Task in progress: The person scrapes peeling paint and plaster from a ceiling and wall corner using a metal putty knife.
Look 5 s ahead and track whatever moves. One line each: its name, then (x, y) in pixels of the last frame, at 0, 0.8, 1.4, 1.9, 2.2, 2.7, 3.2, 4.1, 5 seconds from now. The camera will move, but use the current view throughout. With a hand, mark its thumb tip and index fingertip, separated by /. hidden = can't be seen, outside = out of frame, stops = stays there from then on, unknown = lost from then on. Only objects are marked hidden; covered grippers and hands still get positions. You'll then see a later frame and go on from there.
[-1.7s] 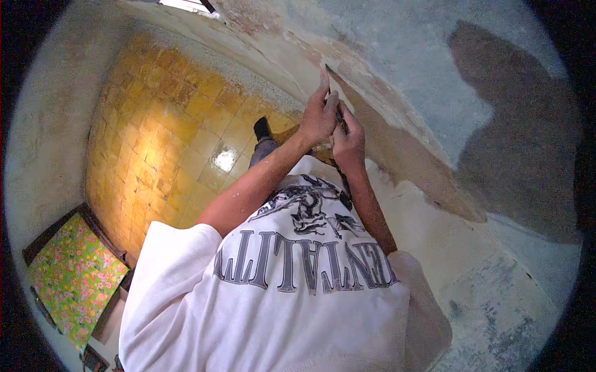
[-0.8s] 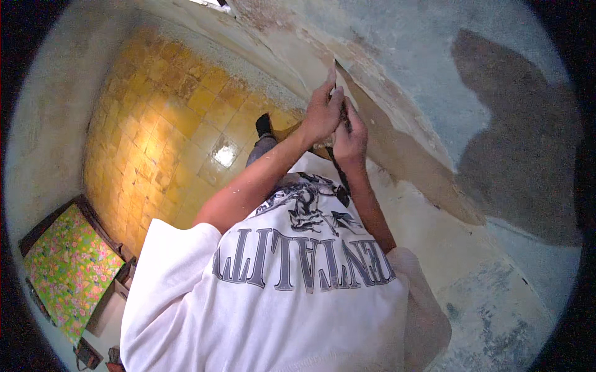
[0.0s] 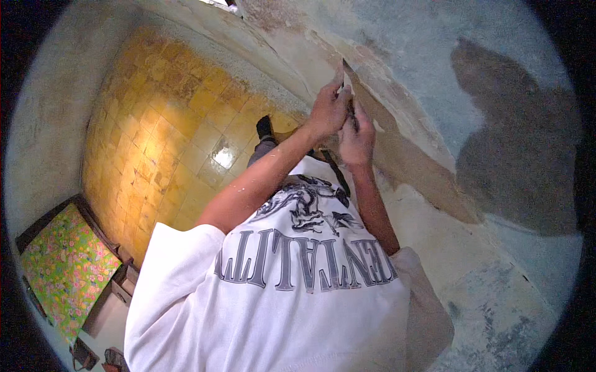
metal putty knife: (348, 87) (347, 76) (337, 76) (334, 97) (321, 97) (279, 106) (324, 155) (381, 253) (435, 317)
left hand: (351, 90)/(342, 70) (346, 73)/(342, 64) (343, 76)/(331, 56) (337, 101)/(342, 99) (328, 107)/(330, 101) (279, 120)/(285, 116) (326, 170)/(325, 170) (387, 258)/(389, 254) (435, 326)/(451, 319)
right hand: (346, 119)/(352, 101) (350, 100)/(353, 82) (344, 99)/(343, 87) (359, 110)/(358, 95) (339, 101)/(340, 91) (299, 105)/(298, 98) (334, 167)/(338, 156) (367, 251)/(384, 249) (416, 306)/(429, 325)

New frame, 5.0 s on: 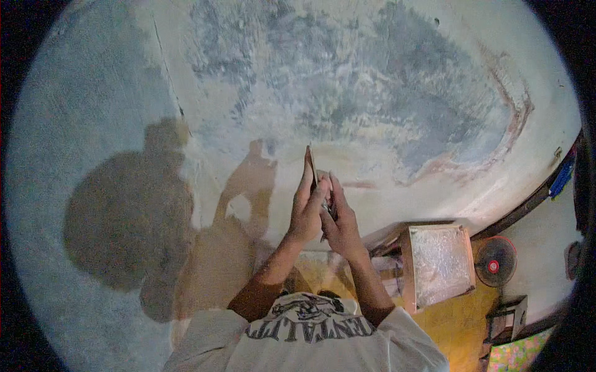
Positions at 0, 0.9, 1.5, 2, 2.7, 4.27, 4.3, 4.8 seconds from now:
metal putty knife: (319, 181) (376, 82) (389, 25) outside outside outside outside outside
left hand: (325, 182)/(310, 155) (389, 85)/(360, 46) (394, 23)/outside outside outside outside outside outside
right hand: (324, 210)/(333, 175) (388, 127)/(396, 80) (404, 80)/(408, 48) (385, 12)/outside outside outside outside outside

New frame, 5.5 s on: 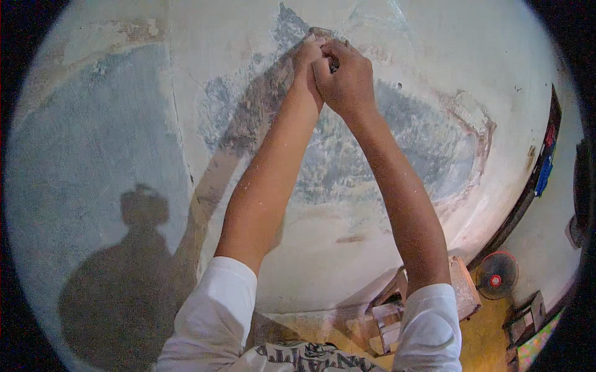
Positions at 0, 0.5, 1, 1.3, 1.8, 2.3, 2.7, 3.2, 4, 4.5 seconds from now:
left hand: (317, 37)/(326, 38) (310, 35)/(322, 39) (314, 35)/(326, 41) (311, 34)/(323, 38) (322, 31)/(337, 42) (329, 29)/(342, 38) (323, 36)/(327, 35) (328, 44)/(325, 36) (323, 39)/(332, 38) (324, 39)/(331, 36)
right hand: (318, 60)/(321, 52) (314, 62)/(317, 54) (317, 57)/(318, 49) (315, 55)/(320, 50) (319, 53)/(323, 47) (332, 60)/(333, 43) (335, 59)/(337, 46) (332, 66)/(332, 50) stops

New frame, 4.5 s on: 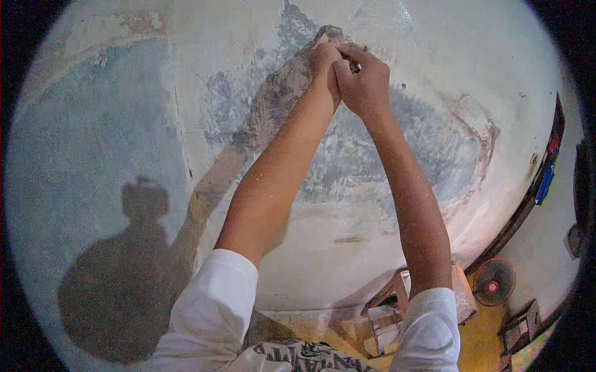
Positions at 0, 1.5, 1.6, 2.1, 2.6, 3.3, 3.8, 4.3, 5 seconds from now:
metal putty knife: (342, 48) (340, 45) (342, 52) (340, 45) (336, 52) (338, 51) (348, 55) (355, 59) (361, 55)
left hand: (333, 38)/(340, 36) (326, 35)/(342, 41) (336, 41)/(348, 45) (326, 34)/(340, 40) (321, 37)/(334, 41) (341, 48)/(336, 40) (349, 60)/(346, 37) (345, 55)/(346, 36) (357, 48)/(354, 41)
right hand: (341, 62)/(339, 50) (334, 55)/(331, 41) (339, 63)/(336, 49) (337, 60)/(335, 48) (329, 59)/(327, 46) (344, 79)/(342, 55) (352, 80)/(353, 54) (358, 81)/(354, 53) (363, 76)/(361, 50)

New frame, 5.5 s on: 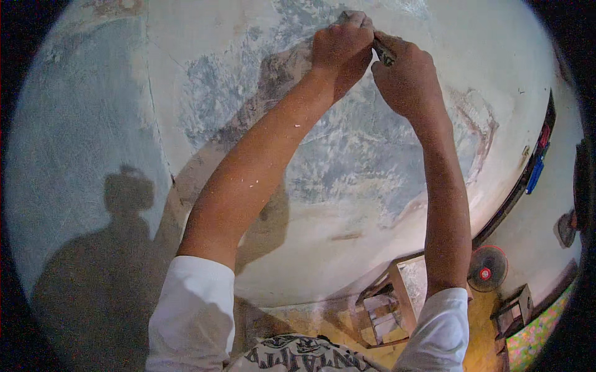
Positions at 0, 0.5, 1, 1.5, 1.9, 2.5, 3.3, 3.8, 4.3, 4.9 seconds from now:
metal putty knife: (372, 40) (368, 38) (367, 38) (368, 39) (366, 29) (369, 35) (366, 38) (367, 38) (363, 40) (360, 41)
left hand: (366, 37)/(364, 31) (361, 37)/(360, 30) (361, 37)/(360, 29) (360, 34)/(359, 24) (359, 29)/(356, 20) (363, 32)/(361, 29) (358, 35)/(357, 28) (362, 31)/(358, 26) (362, 28)/(357, 19) (357, 36)/(350, 24)
right hand: (379, 56)/(378, 47) (375, 58)/(369, 36) (371, 59)/(367, 37) (371, 59)/(370, 34) (367, 51)/(364, 26) (372, 56)/(368, 34) (370, 58)/(367, 37) (372, 55)/(370, 41) (370, 55)/(367, 38) (364, 62)/(361, 41)

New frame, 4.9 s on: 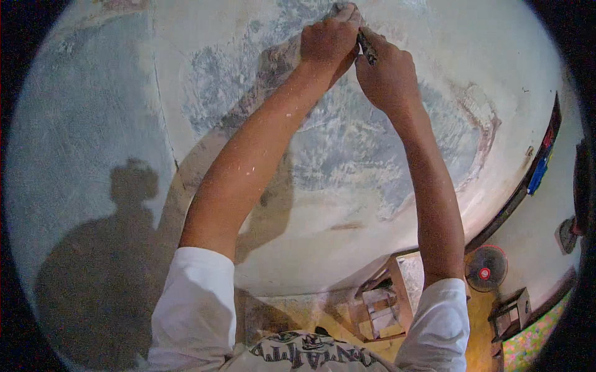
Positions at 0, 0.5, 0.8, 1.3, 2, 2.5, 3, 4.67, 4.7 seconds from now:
metal putty knife: (359, 34) (360, 33) (350, 30) stops
left hand: (358, 30)/(351, 18) (356, 30)/(348, 10) (340, 32)/(335, 18) (335, 34)/(333, 19) (336, 27)/(335, 11) (332, 28)/(337, 11) (333, 30)/(335, 9) (338, 33)/(337, 12) (338, 33)/(337, 12)

